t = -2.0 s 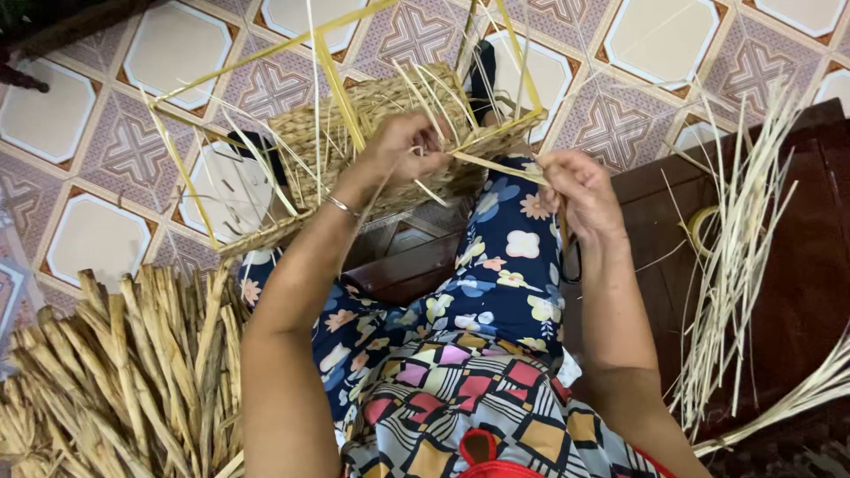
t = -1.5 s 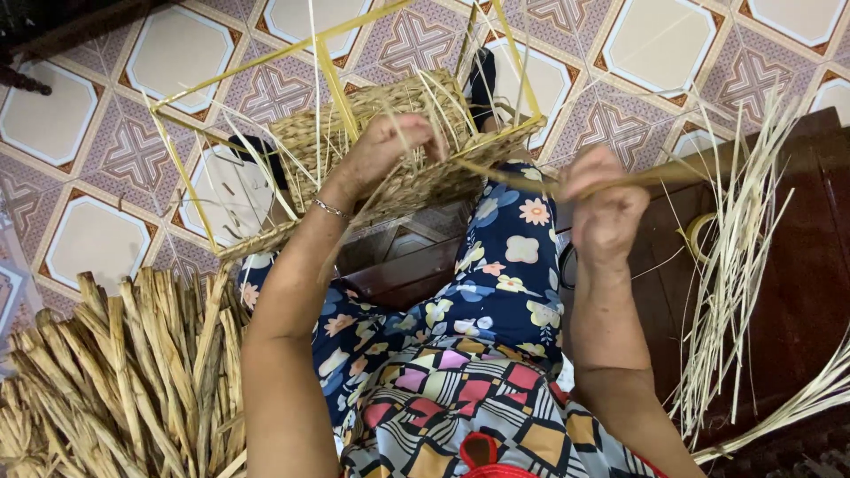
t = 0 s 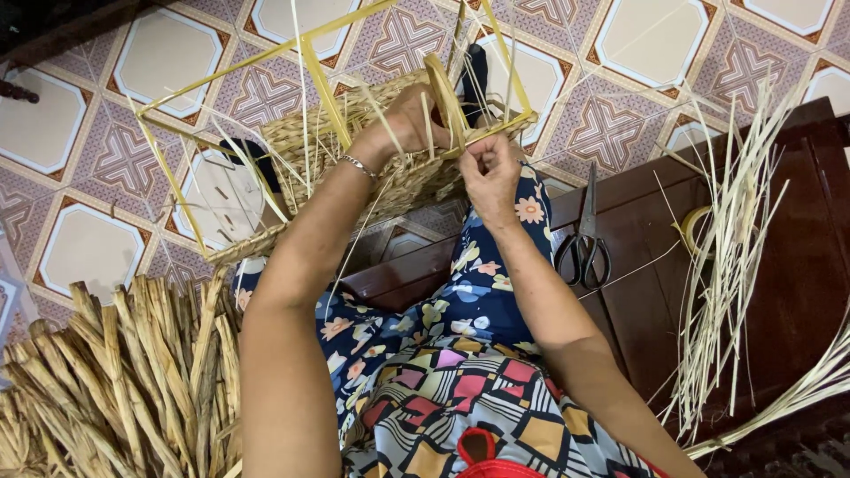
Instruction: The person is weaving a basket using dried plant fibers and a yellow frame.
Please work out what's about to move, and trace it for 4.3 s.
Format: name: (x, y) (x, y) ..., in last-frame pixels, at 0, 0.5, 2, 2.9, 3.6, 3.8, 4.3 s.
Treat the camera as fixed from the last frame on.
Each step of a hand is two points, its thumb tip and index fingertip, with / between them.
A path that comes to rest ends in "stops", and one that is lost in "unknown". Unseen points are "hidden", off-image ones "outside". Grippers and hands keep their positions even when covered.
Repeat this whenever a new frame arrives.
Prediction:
flat tan fiber strand: (442, 88) (420, 92) (532, 220) (472, 180) (456, 139) (458, 153) (469, 134)
left hand: (457, 143)/(444, 114) (446, 143)/(426, 116) (452, 138)/(452, 144) (452, 159)/(455, 117) (446, 119)/(450, 117) (449, 135)/(451, 131) (448, 128)/(439, 125)
right hand: (463, 153)/(472, 151) (464, 156)/(474, 153) (480, 201)/(480, 201) (490, 192)/(506, 217) (472, 158)/(473, 153) (462, 155)/(475, 152) (458, 156)/(469, 146)

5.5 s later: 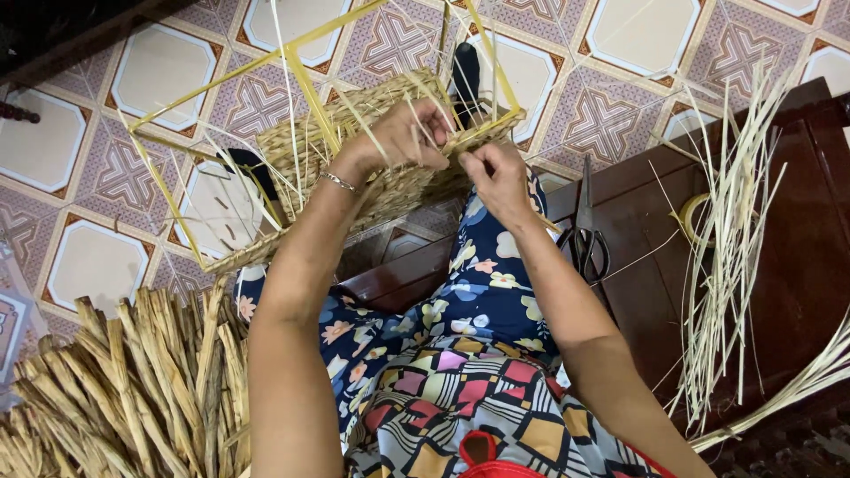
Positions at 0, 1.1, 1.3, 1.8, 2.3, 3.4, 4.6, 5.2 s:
flat tan fiber strand: (462, 154) (464, 158) (456, 147) (442, 111) (450, 134) (497, 159) (564, 178) (528, 184)
left hand: (447, 163)/(447, 132) (450, 141)/(441, 115) (444, 140)/(444, 106) (438, 104)/(447, 101) (448, 141)/(451, 126) (447, 150)/(456, 139) (461, 134)/(448, 137) (460, 121)/(470, 122)
right hand: (464, 157)/(477, 165) (484, 180)/(494, 199) (467, 162)/(480, 187) (479, 142)/(486, 135) (465, 146)/(479, 149) (529, 172)/(536, 176) (491, 147)/(508, 158) (523, 180)/(507, 160)

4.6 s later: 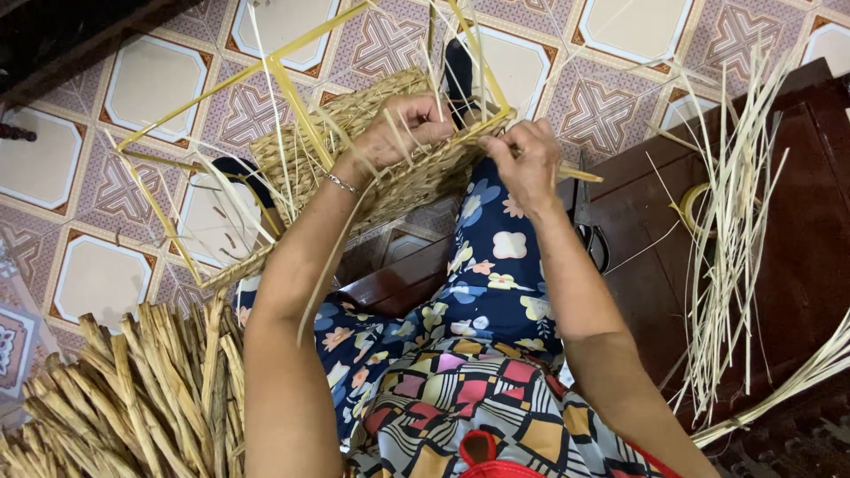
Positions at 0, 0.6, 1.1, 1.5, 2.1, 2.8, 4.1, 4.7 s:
flat tan fiber strand: (558, 170) (519, 179) (460, 134) (437, 114) (445, 118) (493, 171) (524, 156) (455, 133)
left hand: (450, 132)/(439, 135) (449, 119)/(459, 119) (452, 150)/(442, 99) (430, 114)/(436, 105) (449, 134)/(447, 118) (447, 140)/(456, 130) (445, 139)/(457, 120) (453, 142)/(456, 96)
right hand: (482, 143)/(500, 153) (513, 176)/(497, 156) (483, 160)/(502, 178) (487, 120)/(479, 130) (459, 147)/(469, 144) (512, 183)/(519, 182) (530, 149)/(521, 140) (463, 148)/(481, 173)

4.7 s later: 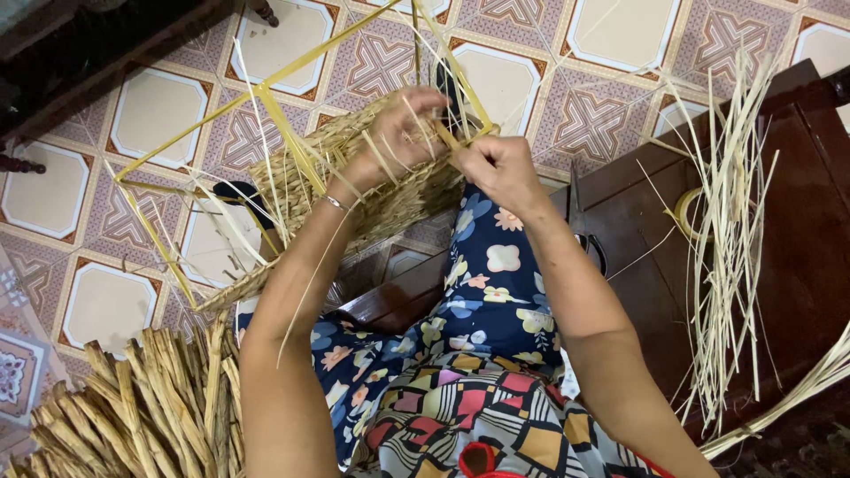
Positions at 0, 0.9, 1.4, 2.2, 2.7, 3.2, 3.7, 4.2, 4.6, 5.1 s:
flat tan fiber strand: (449, 138) (432, 110) (437, 118) (505, 171) (520, 176) (507, 196) (458, 109) (442, 118) (445, 124) (447, 123)
left hand: (447, 147)/(448, 101) (440, 135)/(446, 125) (447, 142)/(451, 128) (451, 154)/(454, 145) (456, 140)/(456, 135) (443, 109)/(455, 115) (464, 134)/(431, 53) (442, 104)/(444, 100) (445, 137)/(454, 122) (452, 144)/(458, 128)
right hand: (457, 152)/(476, 177) (464, 146)/(487, 148) (467, 150)/(479, 151) (535, 185)/(542, 182) (473, 160)/(492, 164) (502, 168)/(493, 160) (467, 134)/(479, 155) (481, 136)/(491, 133) (468, 147)/(486, 147) (469, 149)/(480, 146)

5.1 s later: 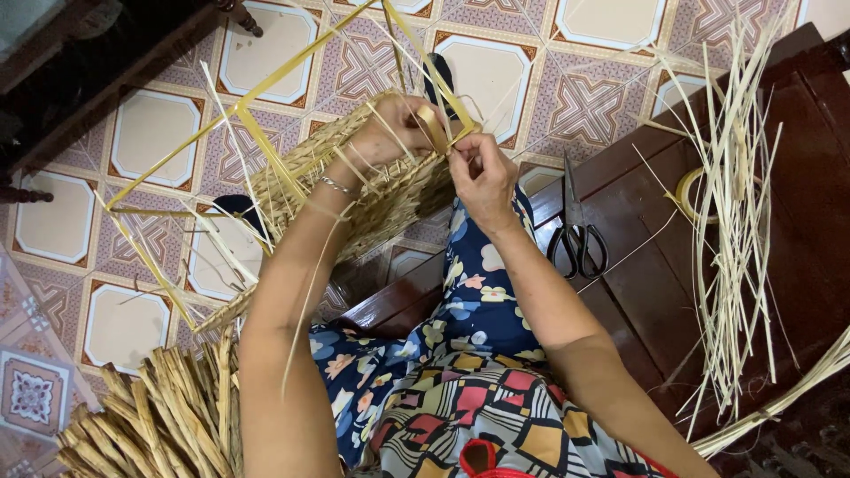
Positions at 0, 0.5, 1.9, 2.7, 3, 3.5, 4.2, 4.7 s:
flat tan fiber strand: (432, 125) (450, 152) (503, 154) (441, 100) (441, 116) (450, 125) (457, 135) (477, 171)
left hand: (438, 145)/(443, 128) (431, 137)/(441, 124) (438, 120)/(451, 117) (428, 107)/(446, 94) (442, 124)/(449, 107) (455, 142)/(460, 125) (452, 146)/(458, 136) (456, 173)/(458, 127)
right hand: (454, 149)/(465, 146) (472, 172)/(482, 171) (508, 139)/(494, 123) (454, 105)/(458, 131) (474, 144)/(486, 125) (470, 150)/(489, 138) (479, 153)/(482, 155) (494, 187)/(492, 191)

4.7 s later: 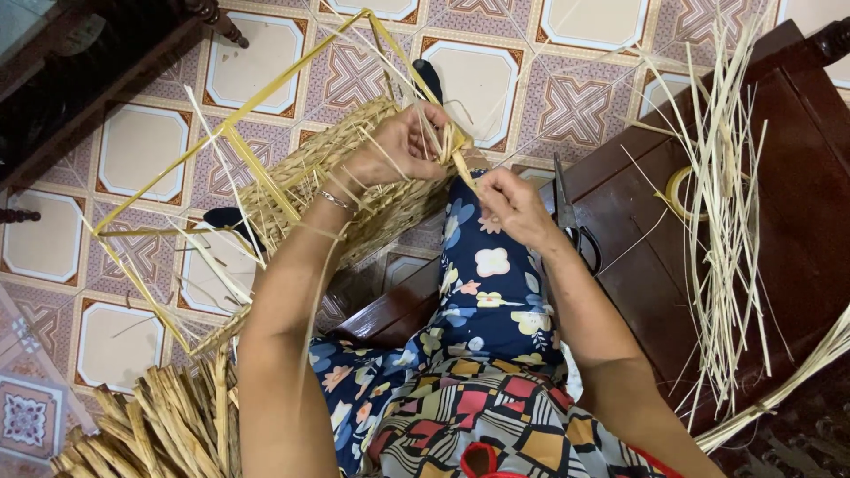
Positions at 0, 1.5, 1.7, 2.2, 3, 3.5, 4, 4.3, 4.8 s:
flat tan fiber strand: (466, 174) (504, 169) (495, 196) (502, 163) (426, 102) (444, 131) (436, 135) (426, 123) (435, 127)
left hand: (445, 176)/(446, 131) (454, 162)/(450, 153) (449, 167)/(445, 150) (446, 159)/(443, 155) (441, 142)/(430, 136) (442, 139)/(441, 126) (418, 122)/(415, 115) (417, 117)/(419, 109) (428, 115)/(429, 109)
right hand: (483, 189)/(483, 193) (522, 123)/(492, 159) (464, 155)/(467, 174) (482, 144)/(482, 161) (444, 128)/(442, 100) (471, 116)/(474, 112) (452, 157)/(462, 134) stops

